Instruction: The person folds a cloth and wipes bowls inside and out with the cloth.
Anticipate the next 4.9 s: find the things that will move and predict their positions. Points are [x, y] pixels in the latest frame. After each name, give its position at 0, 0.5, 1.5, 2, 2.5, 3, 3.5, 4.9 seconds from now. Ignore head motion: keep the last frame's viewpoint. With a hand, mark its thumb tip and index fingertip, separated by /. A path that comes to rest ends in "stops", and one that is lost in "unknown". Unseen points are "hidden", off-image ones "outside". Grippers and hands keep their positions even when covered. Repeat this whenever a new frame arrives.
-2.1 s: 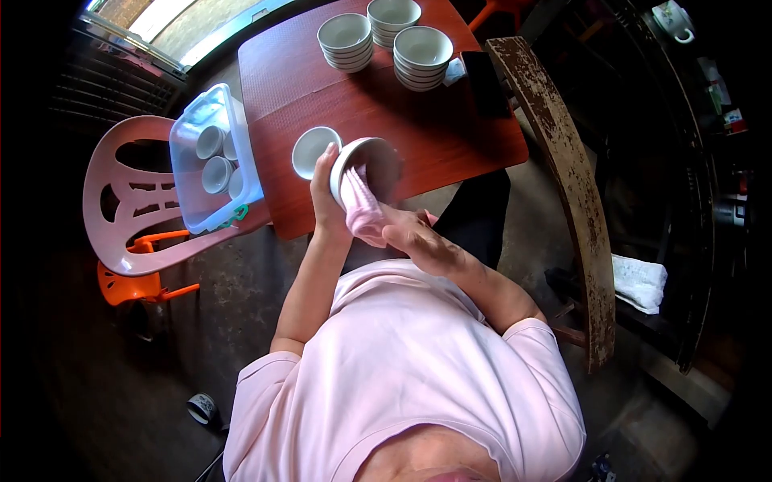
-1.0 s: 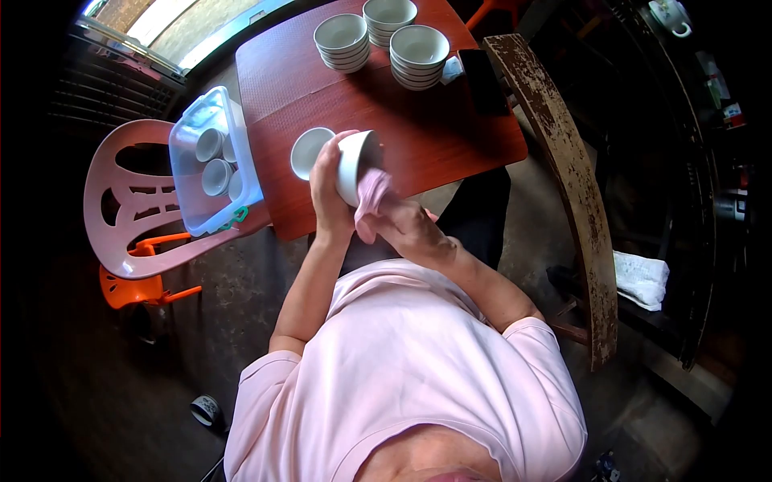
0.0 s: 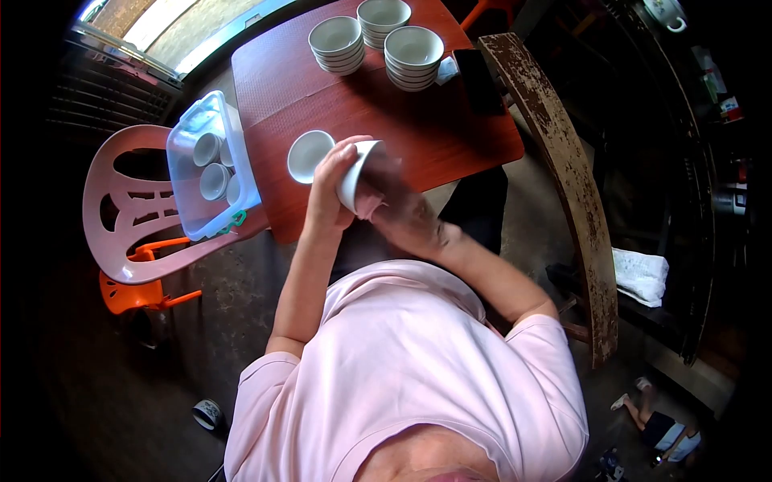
pink cloth: [372, 195] [365, 169] [403, 185] [432, 180] [404, 167] [353, 177] [382, 198] [403, 208]
white ceramic bowl: [362, 176] [358, 168] [384, 163] [400, 192] [348, 178] [375, 181] [203, 182] hidden
left hand: [346, 149]/[372, 145] [334, 137]/[376, 143] [391, 167]/[384, 140] [397, 201]/[395, 174] [334, 189]/[356, 171] [386, 226]/[391, 196] [226, 210]/[223, 193] [221, 202]/[232, 188]
right hand: [369, 211]/[359, 193] [362, 210]/[357, 183] [399, 173]/[388, 163] [426, 161]/[407, 165] [397, 188]/[397, 152] [401, 163]/[373, 166] [392, 171]/[370, 172] [426, 184]/[395, 182]

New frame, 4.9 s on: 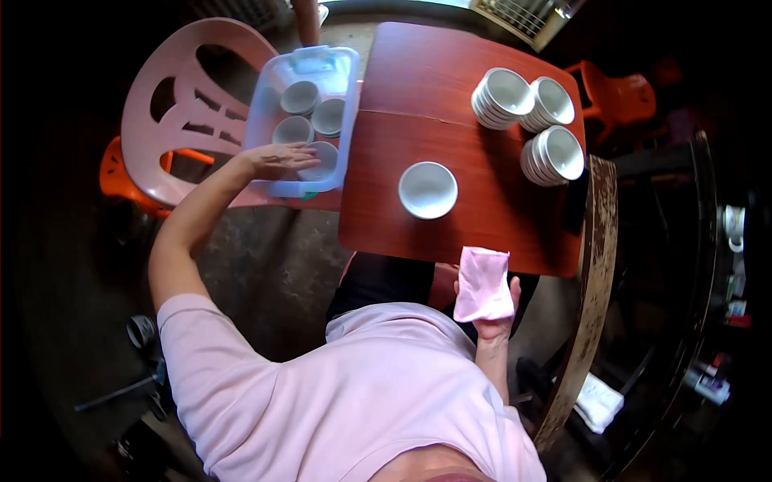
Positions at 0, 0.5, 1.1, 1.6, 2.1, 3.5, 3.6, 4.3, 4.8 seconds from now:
pink cloth: [484, 284] [507, 259] [485, 297] [451, 314] [446, 331] [458, 322] [473, 313] [473, 313] [474, 333]
white ceramic bowl: [428, 189] [428, 188] [455, 278] hidden hidden [442, 309] [449, 297] [452, 303] [448, 309]
left hand: [296, 164]/[315, 158] [442, 222]/[442, 199] [473, 301]/[473, 285] [440, 319]/[443, 317] [447, 326]/[454, 317] [457, 319]/[466, 300] [454, 313]/[465, 293] [458, 333]/[466, 309] [454, 306]/[472, 293]
right hand: [515, 278]/[488, 259] [514, 262]/[505, 253] [482, 326]/[490, 294] [462, 326]/[463, 296] [448, 314]/[457, 312] [468, 304]/[465, 290] [472, 304]/[480, 284] [484, 294]/[481, 293] [485, 315]/[478, 294]

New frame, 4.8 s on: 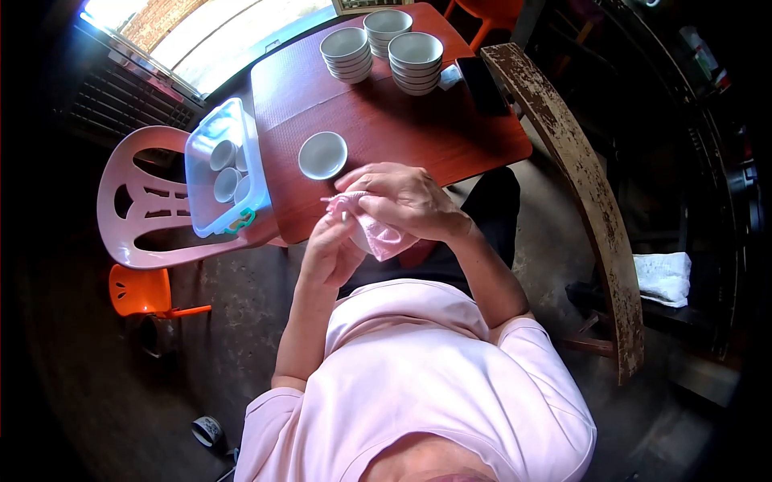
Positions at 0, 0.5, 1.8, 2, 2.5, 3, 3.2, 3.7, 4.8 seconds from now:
pink cloth: [376, 229] [371, 231] [375, 237] [397, 194] [365, 224] [391, 188] [388, 192] [391, 207] [368, 219]
white ceramic bowl: [365, 231] [362, 232] [364, 245] [360, 204] [350, 206] [365, 207] [354, 205] [370, 227] [347, 215]
left hand: [341, 213]/[363, 197] [333, 215]/[356, 192] [342, 246]/[361, 214] [370, 251]/[371, 224] [312, 214]/[342, 189] [367, 239]/[372, 213] [356, 230]/[362, 199] [383, 263]/[385, 243] [330, 229]/[353, 196]
right hand: [367, 201]/[352, 186] [357, 190]/[347, 189] [350, 208]/[340, 213] [393, 175]/[361, 167] [356, 218]/[354, 185] [383, 170]/[353, 170] [379, 174]/[350, 164] [370, 194]/[353, 198] [359, 217]/[351, 193]

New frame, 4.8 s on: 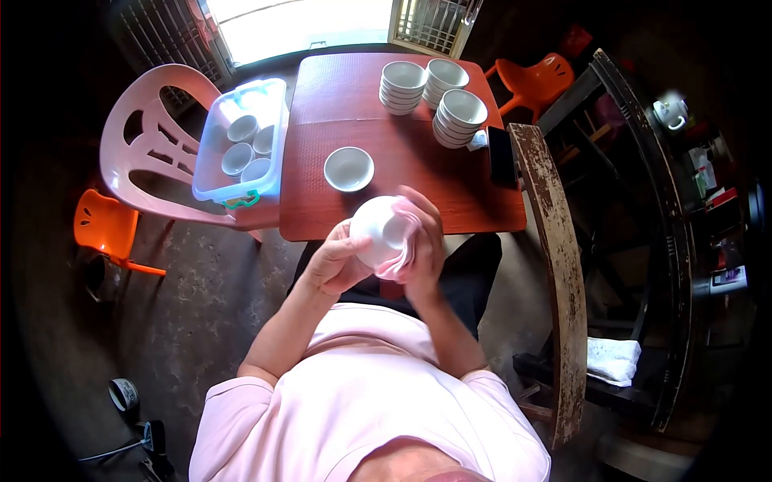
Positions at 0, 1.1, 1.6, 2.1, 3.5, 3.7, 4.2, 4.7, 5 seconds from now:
pink cloth: [404, 241] [431, 223] [423, 221] [390, 207] [405, 211] [402, 217] [390, 227] [416, 201] [412, 213]
white ceramic bowl: [381, 231] [393, 225] [391, 209] [387, 235] [382, 215] [378, 216] [386, 238] [390, 233] [390, 231]
left hand: [366, 238]/[388, 217] [387, 248]/[397, 223] [379, 241]/[391, 217] [395, 260]/[400, 245] [379, 233]/[388, 206] [376, 233]/[388, 209] [376, 236]/[394, 216] [369, 233]/[386, 217] [365, 219]/[377, 199]
right hand: [397, 236]/[397, 214] [434, 203]/[404, 191] [422, 219]/[421, 182] [383, 214]/[374, 200] [401, 233]/[421, 192] [392, 240]/[404, 207] [391, 235]/[388, 212] [421, 200]/[398, 189] [426, 206]/[405, 200]

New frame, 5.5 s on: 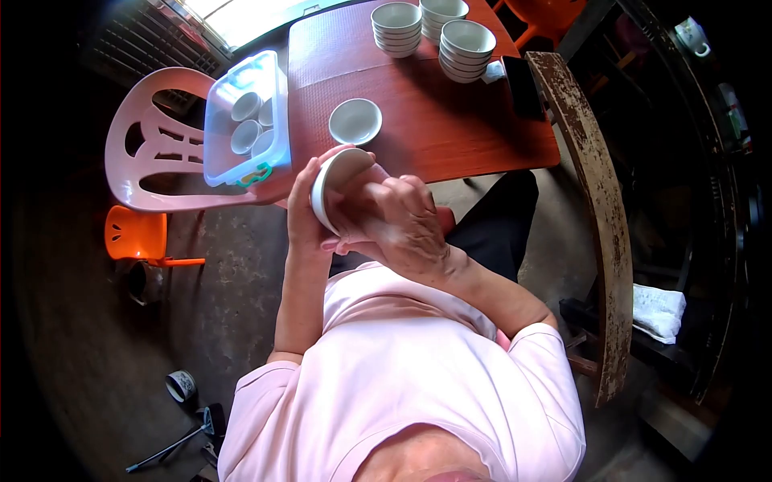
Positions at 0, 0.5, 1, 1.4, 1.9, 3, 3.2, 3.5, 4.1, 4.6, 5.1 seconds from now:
pink cloth: [350, 229] [346, 232] [342, 233] [364, 208] [368, 228] [374, 226] [375, 210] [375, 220] [363, 234] [375, 235] [377, 201]
white ceramic bowl: [343, 189] [347, 193] [354, 188] [352, 186] [361, 184] [359, 193] [359, 189] [366, 183] [363, 193] [363, 190] [362, 198]
left hand: [309, 159]/[353, 146] [321, 164]/[361, 156] [333, 166]/[357, 149] [331, 155]/[358, 143] [335, 168]/[359, 140] [342, 163]/[363, 153] [348, 168]/[362, 152] [351, 167]/[364, 153] [341, 166]/[371, 153] [344, 173]/[370, 150] [333, 149]/[377, 156]
right hand: [344, 248]/[341, 213] [351, 259]/[342, 231] [360, 240]/[352, 220] [354, 239]/[346, 223] [366, 245]/[361, 226] [378, 215]/[363, 208] [374, 206]/[359, 207] [372, 212]/[361, 207] [367, 237]/[360, 218] [382, 225]/[371, 208] [373, 226]/[361, 211]

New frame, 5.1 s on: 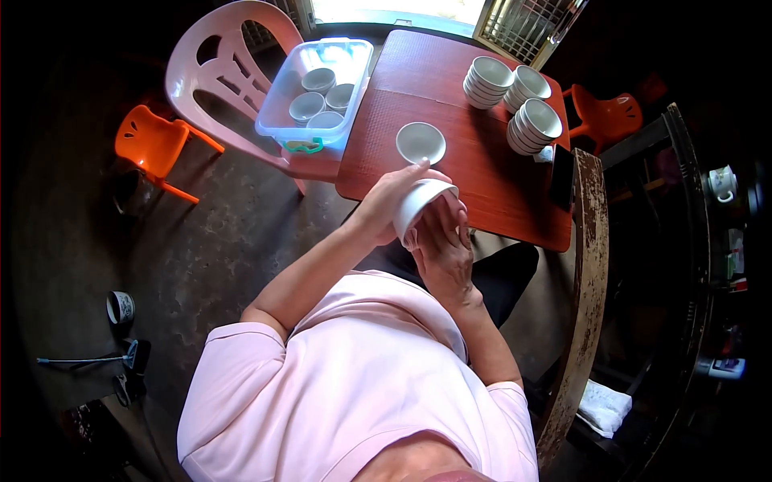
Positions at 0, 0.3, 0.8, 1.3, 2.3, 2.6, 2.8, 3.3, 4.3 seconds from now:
pink cloth: [429, 219] [443, 219] [436, 213] [453, 203] [468, 222] [523, 201] [421, 207] [463, 219] [501, 225]
white ceramic bowl: [423, 211] [433, 201] [439, 190] [436, 185] [444, 206] [447, 200] [449, 201] [453, 204] [339, 88]
left hand: [422, 159]/[450, 183] [423, 178]/[442, 171] [425, 182]/[443, 171] [409, 163]/[435, 168] [425, 206]/[436, 176] [418, 192]/[439, 182] [429, 227]/[440, 198] [438, 235]/[458, 224] [343, 108]/[344, 108]
right hand: [415, 238]/[415, 221] [444, 232]/[429, 212] [426, 220]/[422, 208] [430, 221]/[430, 213] [482, 196]/[464, 189] [527, 210]/[522, 191] [417, 230]/[427, 203] [474, 211]/[455, 195] [523, 222]/[514, 210]

